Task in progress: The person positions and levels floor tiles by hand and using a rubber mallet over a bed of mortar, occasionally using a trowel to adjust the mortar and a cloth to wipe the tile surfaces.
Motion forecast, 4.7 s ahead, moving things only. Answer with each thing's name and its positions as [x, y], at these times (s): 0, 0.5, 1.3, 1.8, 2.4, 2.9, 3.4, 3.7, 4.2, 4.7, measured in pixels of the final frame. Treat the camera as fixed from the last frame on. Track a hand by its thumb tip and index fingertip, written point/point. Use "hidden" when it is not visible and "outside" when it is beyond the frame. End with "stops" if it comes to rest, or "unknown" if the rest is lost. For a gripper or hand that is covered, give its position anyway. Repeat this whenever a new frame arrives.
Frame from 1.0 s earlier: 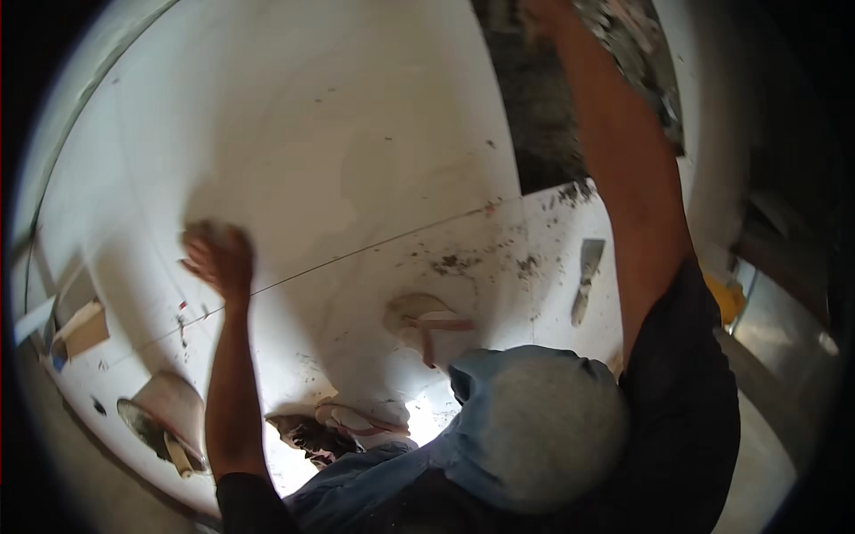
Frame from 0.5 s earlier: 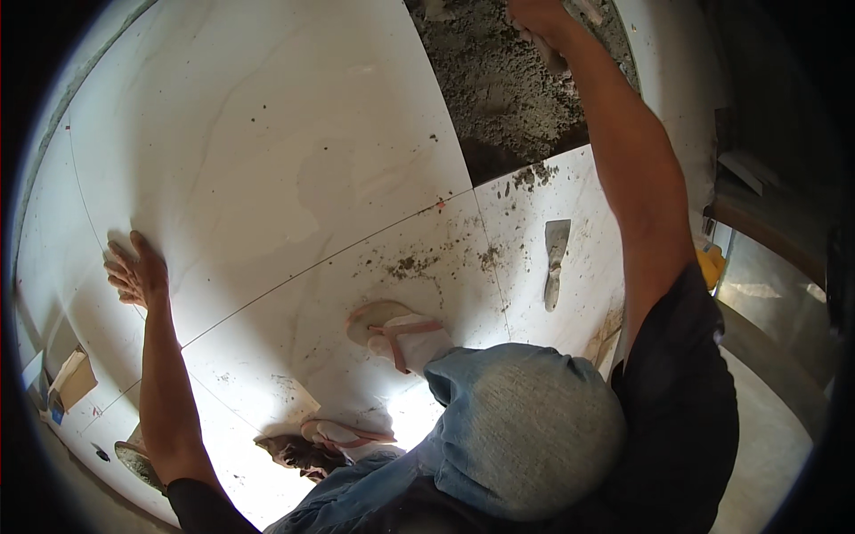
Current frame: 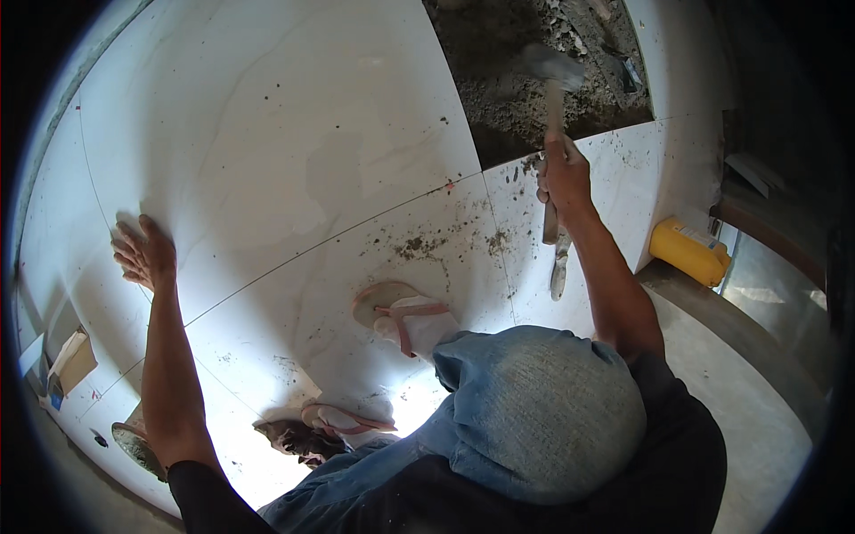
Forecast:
rubber mallet with wooden handle: [554, 100] [527, 99] [574, 55] [374, 195] [423, 138] [407, 138] [408, 169] [408, 156] [460, 128] [407, 111]
left hand: [144, 216]/[117, 224] [220, 246]/[179, 238] [361, 266]/[329, 224] [288, 238]/[234, 221] [293, 240]/[234, 222] [291, 237]/[231, 218] [246, 279]/[194, 306] [254, 267]/[200, 294] [405, 191]/[374, 142] [400, 194]/[350, 141]
right hand: [548, 134]/[541, 138] [531, 129]/[526, 142] [566, 119]/[548, 123] [404, 241]/[414, 220] [394, 203]/[411, 212] [419, 201]/[436, 212] [427, 222]/[443, 221] [437, 220]/[449, 219] [476, 168]/[484, 172] [468, 133]/[475, 130]

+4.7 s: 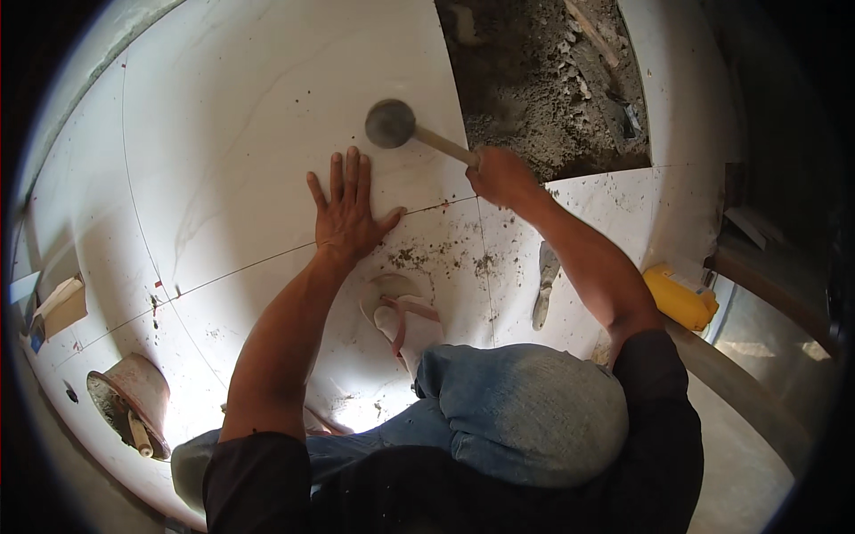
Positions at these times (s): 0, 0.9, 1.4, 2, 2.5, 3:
rubber mallet with wooden handle: [415, 132] [305, 128] [513, 121] [532, 131] [575, 144] [561, 132]
left hand: [399, 207]/[362, 152] [289, 213]/[247, 181] [342, 238]/[324, 197] [369, 247]/[368, 210] [266, 224]/[228, 204] [268, 224]/[230, 204]
right hand: [467, 158]/[474, 156] [398, 141]/[405, 137] [481, 171]/[481, 176] [496, 173]/[494, 183] [575, 122]/[562, 130] [546, 108]/[541, 113]

